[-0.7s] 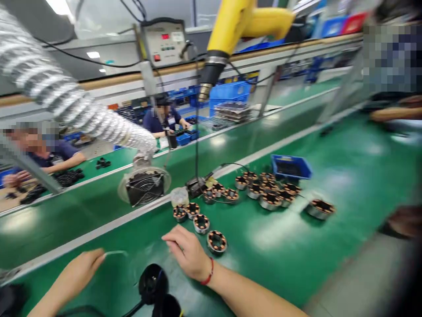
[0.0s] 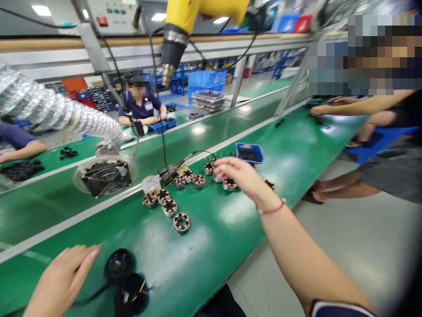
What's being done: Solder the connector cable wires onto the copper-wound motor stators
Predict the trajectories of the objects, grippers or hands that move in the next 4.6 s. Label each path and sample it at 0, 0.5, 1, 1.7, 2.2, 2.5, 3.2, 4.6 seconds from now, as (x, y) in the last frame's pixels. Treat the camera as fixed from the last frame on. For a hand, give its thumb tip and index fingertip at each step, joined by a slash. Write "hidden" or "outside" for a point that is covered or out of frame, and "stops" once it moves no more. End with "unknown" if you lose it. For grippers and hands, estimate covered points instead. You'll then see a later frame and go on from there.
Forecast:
grey soldering iron: hidden (178, 163) (178, 163) (200, 191) (189, 218) (189, 203) (157, 222) (141, 237)
thin silver solder wire: (100, 246) (80, 245) (31, 297) (90, 228) (101, 220) (105, 220) (69, 257) (75, 264)
copper-wound motor stator: (151, 200) (151, 200) (151, 200) (151, 200) (139, 211) (148, 224) (148, 227) (140, 228)
copper-wound motor stator: (181, 223) (181, 223) (181, 223) (181, 223) (179, 222) (182, 206) stops
black connector cap with cable: (119, 265) (119, 265) (119, 265) (119, 265) (119, 265) (119, 265) (122, 260) (123, 253)
left hand: (98, 255)/(102, 250) (125, 246)/(130, 240) (79, 277)/(84, 281) (126, 218)/(130, 216) (136, 219)/(140, 217) (143, 230)/(148, 227) (112, 259)/(118, 253) (122, 255)/(124, 255)
right hand: (220, 165)/(217, 164) (123, 242)/(123, 247) (184, 152)/(185, 154) (199, 184)/(200, 170) (185, 231)/(179, 222) (186, 211)/(181, 204) (153, 232)/(144, 222) (123, 249)/(124, 234)

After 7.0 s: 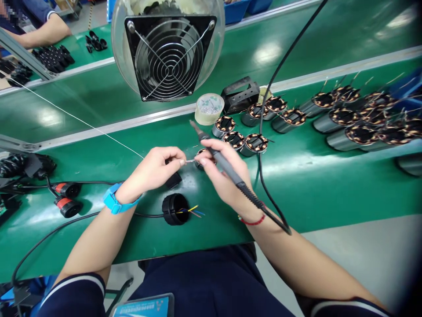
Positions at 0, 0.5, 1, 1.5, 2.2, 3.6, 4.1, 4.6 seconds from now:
grey soldering iron: (223, 162) (257, 176) (247, 179) (243, 179) (246, 178) (220, 154) (240, 136) (226, 119)
thin silver solder wire: (139, 155) (149, 147) (151, 148) (150, 148) (151, 148) (150, 147) (149, 147) (146, 147)
black connector cap with cable: (171, 178) (179, 165) (179, 164) (179, 164) (179, 164) (179, 163) (177, 162) (175, 164)
left hand: (184, 160)/(183, 166) (188, 150)/(188, 155) (186, 149)/(187, 154) (184, 149)/(187, 153) (187, 149)/(188, 153) (188, 147)/(188, 151) (186, 147)/(187, 151) (184, 148)/(183, 151)
right hand: (203, 159)/(202, 141) (232, 168)/(235, 162) (223, 171)/(226, 165) (220, 171)/(222, 165) (225, 169)/(226, 166) (206, 155)/(198, 136) (214, 132)/(211, 122) (206, 131)/(206, 134)

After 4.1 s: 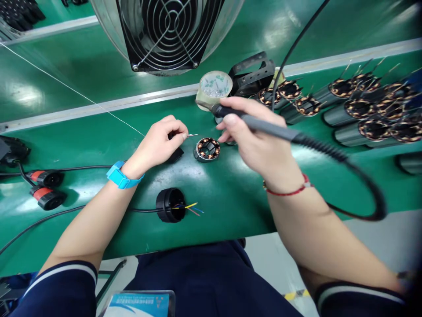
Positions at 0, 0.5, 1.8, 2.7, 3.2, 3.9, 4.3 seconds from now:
grey soldering iron: (254, 123) (236, 102) (264, 112) (216, 157) (219, 158) (221, 154) (220, 152)
thin silver solder wire: (140, 133) (136, 133) (131, 139) (128, 141) (126, 165) (136, 160) (133, 157)
black connector cap with cable: (173, 152) (171, 154) (172, 162) (173, 166) (177, 169) (175, 169) (171, 165)
left hand: (185, 135)/(185, 140) (182, 136)/(181, 140) (185, 143)/(185, 146) (188, 148)/(183, 148) (187, 162)/(185, 163) (186, 159)/(191, 161) (177, 153)/(182, 156)
right hand: (222, 117)/(218, 104) (210, 116)/(209, 120) (233, 109)/(231, 86) (196, 157)/(202, 131) (194, 162)/(205, 133) (196, 155)/(207, 128) (196, 154)/(199, 127)

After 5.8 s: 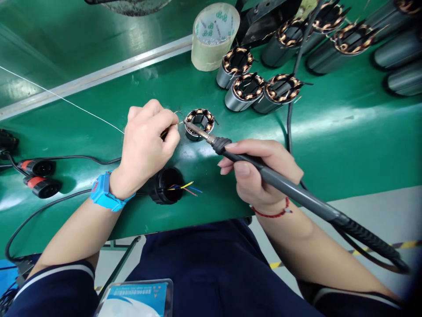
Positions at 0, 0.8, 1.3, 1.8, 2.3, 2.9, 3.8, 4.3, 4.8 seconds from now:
grey soldering iron: (267, 173) (271, 173) (251, 125) (216, 131) (226, 124) (230, 128) (196, 143) (211, 135) (200, 148)
thin silver solder wire: (119, 129) (119, 129) (118, 129) (117, 130) (84, 84) (98, 140) (99, 119) (85, 99) (108, 121)
copper-wound motor stator: (198, 125) (198, 125) (198, 125) (196, 126) (197, 123) (200, 123) (198, 125) (197, 126) (202, 115)
black connector cap with cable: (165, 137) (165, 136) (165, 134) (164, 136) (158, 138) (161, 136) (163, 140) (155, 136) (167, 145)
left hand: (172, 124)/(177, 131) (172, 122)/(177, 130) (172, 124)/(177, 131) (170, 123)/(176, 129) (144, 103)/(154, 104) (163, 141)/(158, 141) (162, 143)/(164, 150) (145, 141)/(145, 148) (167, 151)/(168, 159)
right hand: (229, 164)/(225, 148) (235, 164)/(233, 145) (215, 118)/(200, 87) (197, 129)/(184, 99) (207, 121)/(197, 89) (210, 121)/(197, 88) (173, 138)/(157, 108) (194, 133)/(183, 101) (181, 146)/(167, 123)

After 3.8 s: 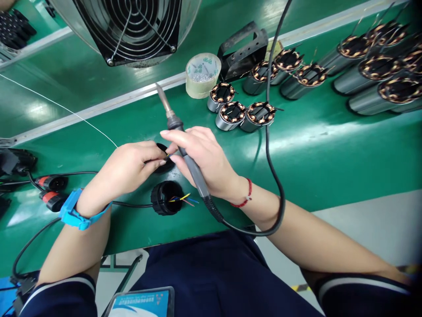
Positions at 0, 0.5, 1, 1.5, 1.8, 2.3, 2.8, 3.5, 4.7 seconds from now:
grey soldering iron: (189, 161) (202, 154) (193, 165) (197, 161) (201, 159) (213, 151) (212, 150) (208, 147) (232, 183)
thin silver solder wire: (113, 143) (105, 130) (120, 144) (115, 149) (123, 146) (119, 143) (122, 143) (118, 137) (119, 138)
black connector cap with cable: (164, 158) (157, 155) (167, 163) (165, 165) (165, 165) (163, 164) (161, 163) (160, 157) (154, 151)
left hand: (163, 161)/(164, 166) (149, 159)/(149, 165) (167, 167)/(168, 174) (165, 152)/(164, 156) (169, 157)/(169, 163) (176, 159)/(179, 160) (173, 156)/(177, 159) (170, 149)/(173, 152) (163, 146)/(166, 150)
right hand: (171, 158)/(159, 136) (189, 153)/(179, 130) (178, 164)/(166, 147) (184, 161)/(170, 139) (184, 160)/(173, 136) (187, 153)/(186, 125) (186, 151)/(185, 122) (189, 150)/(179, 127) (209, 174)/(213, 162)

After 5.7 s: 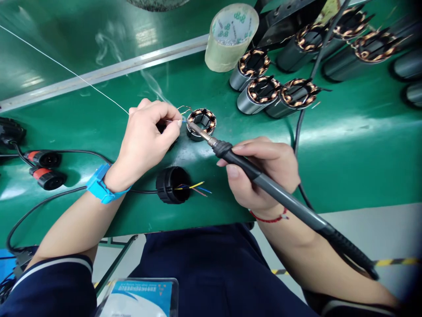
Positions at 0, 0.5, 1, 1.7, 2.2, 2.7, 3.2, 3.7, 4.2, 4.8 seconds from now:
grey soldering iron: (264, 180) (263, 180) (260, 180) (265, 135) (216, 127) (208, 119) (199, 123) (215, 110) (223, 109) (210, 109)
thin silver solder wire: (124, 110) (124, 109) (124, 108) (122, 106) (123, 104) (104, 118) (107, 103) (105, 118) (90, 96) (90, 96)
black connector cap with cable: (163, 128) (163, 128) (164, 127) (164, 126) (163, 128) (153, 120) (159, 108) (159, 111) (172, 129) (175, 134)
left hand: (175, 123)/(178, 128) (175, 122)/(179, 127) (175, 122)/(179, 127) (177, 121)/(178, 125) (174, 121)/(178, 126) (164, 135)/(157, 98) (167, 127)/(164, 78) (159, 128)/(163, 87) (187, 108)/(186, 125) (201, 111)/(190, 119)
right hand: (225, 166)/(232, 154) (227, 167)/(235, 154) (224, 167)/(231, 154) (220, 119)/(206, 90) (200, 130)/(194, 102) (201, 130)/(191, 98) (176, 124)/(171, 95) (195, 109)/(185, 83) (216, 108)/(204, 77) (202, 108)/(195, 81)

